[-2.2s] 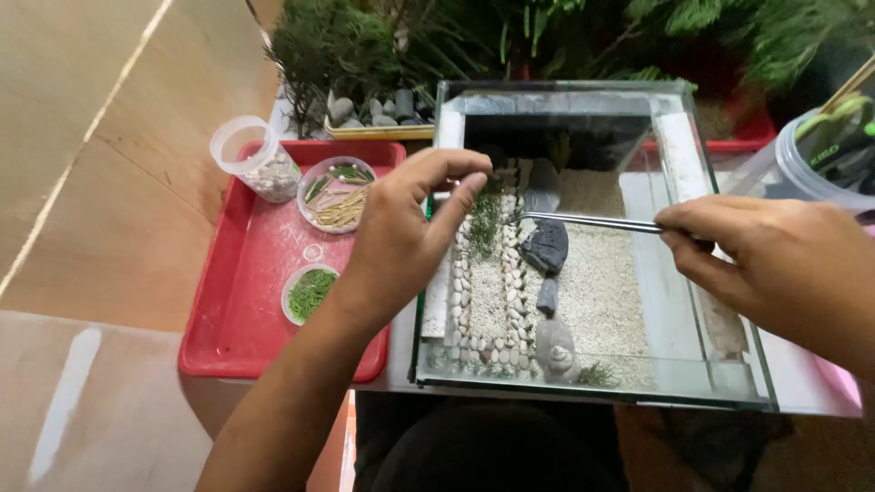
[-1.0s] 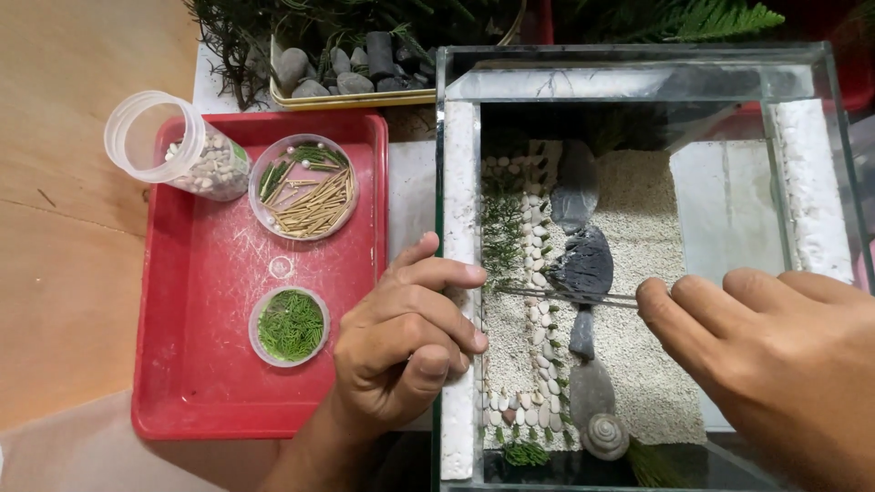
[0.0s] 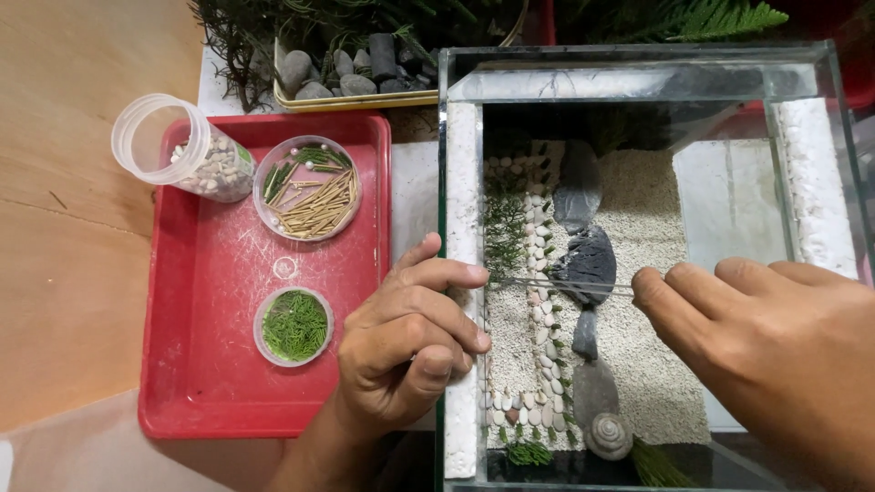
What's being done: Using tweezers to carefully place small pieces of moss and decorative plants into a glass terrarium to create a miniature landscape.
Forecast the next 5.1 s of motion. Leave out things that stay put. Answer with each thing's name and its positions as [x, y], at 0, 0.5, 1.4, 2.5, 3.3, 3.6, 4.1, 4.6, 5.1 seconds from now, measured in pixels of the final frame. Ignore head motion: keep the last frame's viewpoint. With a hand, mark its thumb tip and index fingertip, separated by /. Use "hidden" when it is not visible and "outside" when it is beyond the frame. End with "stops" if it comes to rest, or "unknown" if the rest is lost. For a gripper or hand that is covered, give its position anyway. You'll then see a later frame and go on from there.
long metal tweezers: [614, 290] [617, 292] [612, 301] [614, 308] [612, 301] [609, 302] [623, 302] stops
right hand: [705, 312]/[657, 295] [712, 316]/[665, 304] [701, 301]/[674, 316] [699, 318]/[658, 302] [697, 306]/[667, 308] [693, 298]/[683, 333] [757, 332]/[680, 302] [704, 311]/[676, 317] [703, 312]/[673, 311]

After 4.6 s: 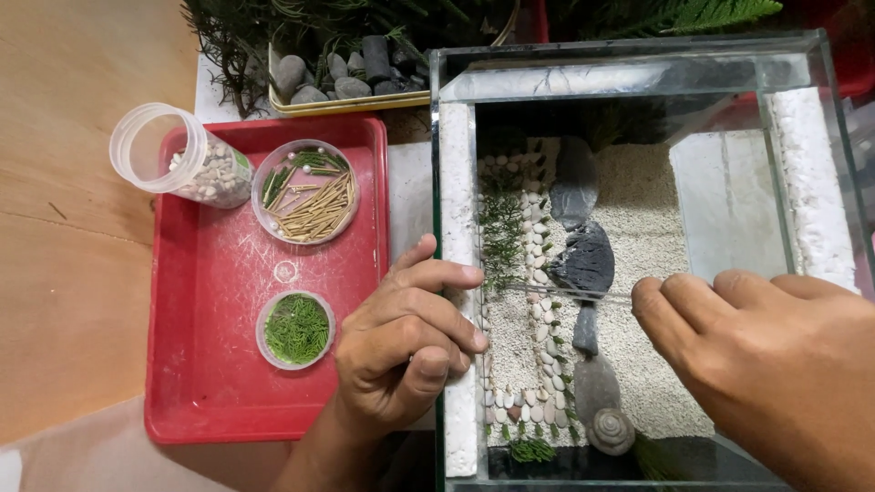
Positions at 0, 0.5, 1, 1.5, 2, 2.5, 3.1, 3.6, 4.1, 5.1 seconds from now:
long metal tweezers: [614, 298] [615, 301] [610, 328] [608, 322] [605, 316] [606, 316] [602, 314] [602, 309] [603, 302] [599, 296]
right hand: [699, 304]/[672, 311] [699, 305]/[669, 305] [660, 333]/[665, 321] [668, 337]/[652, 314] [667, 331]/[648, 309] [668, 331]/[653, 309] [664, 331]/[649, 312] [676, 322]/[663, 327] [694, 329]/[661, 324] [704, 337]/[648, 312]

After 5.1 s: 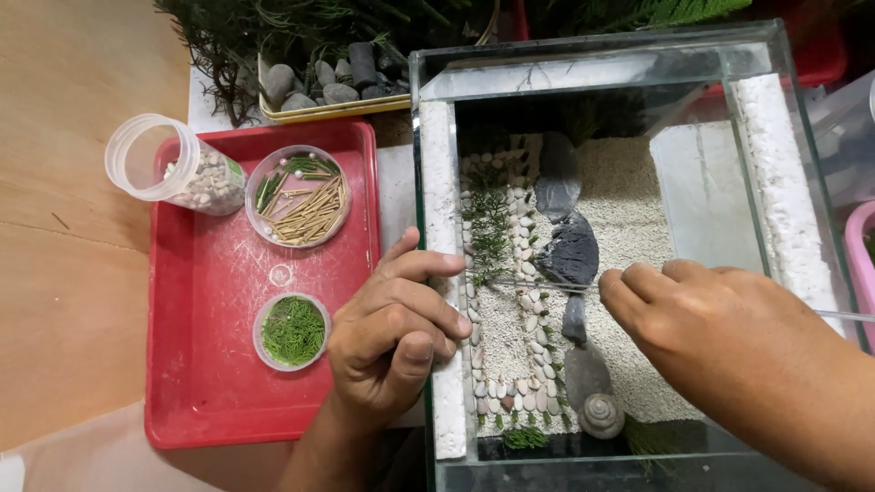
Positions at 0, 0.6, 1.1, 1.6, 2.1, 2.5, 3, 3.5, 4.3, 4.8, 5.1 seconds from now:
long metal tweezers: [585, 288] [586, 292] [597, 297] [596, 294] [594, 292] [601, 294] [608, 293] [599, 291] [608, 293] [591, 291] [593, 289]
right hand: [688, 324]/[633, 302] [684, 324]/[638, 307] [698, 325]/[656, 322] [680, 319]/[657, 319] [663, 320]/[652, 317] [648, 317]/[669, 329] [655, 313]/[680, 331] [667, 317]/[664, 323] [657, 313]/[678, 329] [663, 317]/[650, 318] [698, 314]/[657, 316]

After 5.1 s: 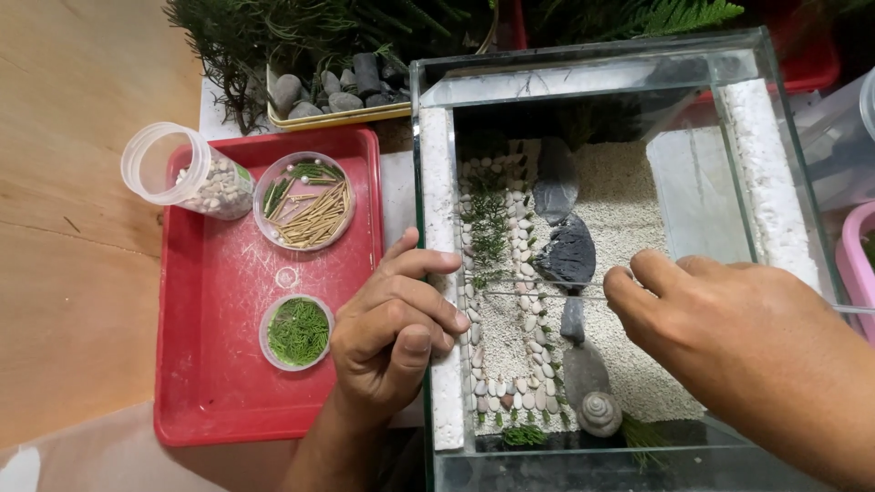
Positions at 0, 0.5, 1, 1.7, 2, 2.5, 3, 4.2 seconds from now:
right hand: [693, 313]/[652, 315] [702, 314]/[655, 316] [708, 315]/[661, 317] [646, 310]/[664, 320] [666, 307]/[665, 319] [690, 316]/[670, 326] [709, 315]/[664, 318] [699, 325]/[658, 324]

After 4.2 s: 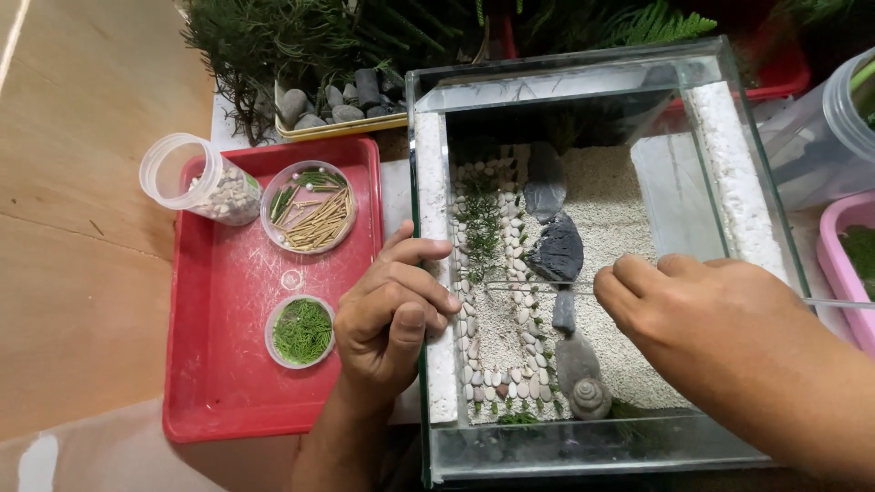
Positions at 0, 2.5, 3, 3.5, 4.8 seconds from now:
long metal tweezers: [582, 287] hidden hidden [696, 212] [640, 248]
left hand: [414, 307]/[440, 327] [304, 345]/[298, 343] [278, 342]/[282, 343] [278, 323]/[284, 332] [450, 241]/[480, 232]

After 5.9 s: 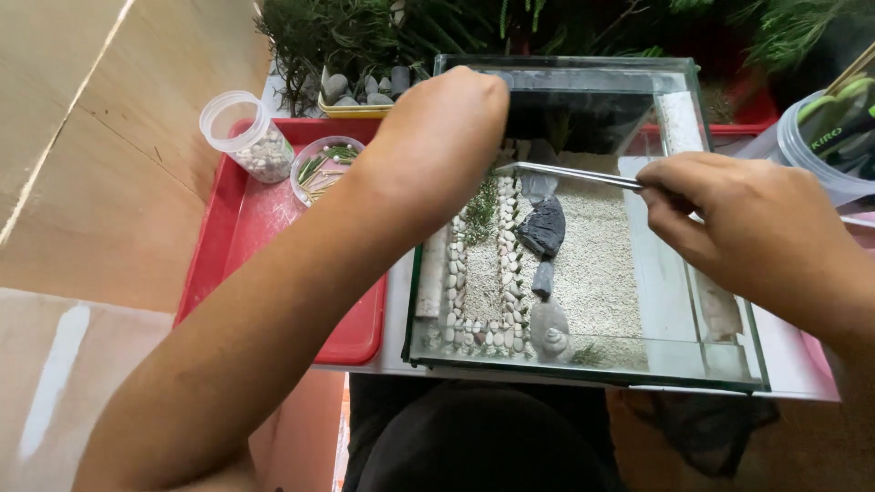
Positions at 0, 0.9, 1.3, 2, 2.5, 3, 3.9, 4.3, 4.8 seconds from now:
long metal tweezers: [615, 180] [625, 195] [627, 200] [634, 206] [633, 201] [633, 205] [634, 206] [636, 204] [601, 230]
small green plant sprig: [500, 163] [502, 148] [501, 156] [505, 175] [507, 173] [506, 180] [510, 177] [511, 180] [489, 226]
left hand: [445, 133]/[473, 138] [499, 180]/[486, 156] [494, 177]/[486, 164] [502, 194]/[491, 177] [505, 188]/[493, 177] [504, 186]/[493, 180] [495, 187]/[491, 167] [496, 190]/[490, 175] [463, 171]/[469, 174]
right hand: [652, 198]/[649, 195] [663, 223]/[640, 220] [662, 227]/[634, 229] [669, 233]/[642, 217] [673, 230]/[652, 213] [673, 234]/[650, 222] [673, 235]/[651, 230] [674, 231]/[656, 225] [644, 236]/[659, 251]

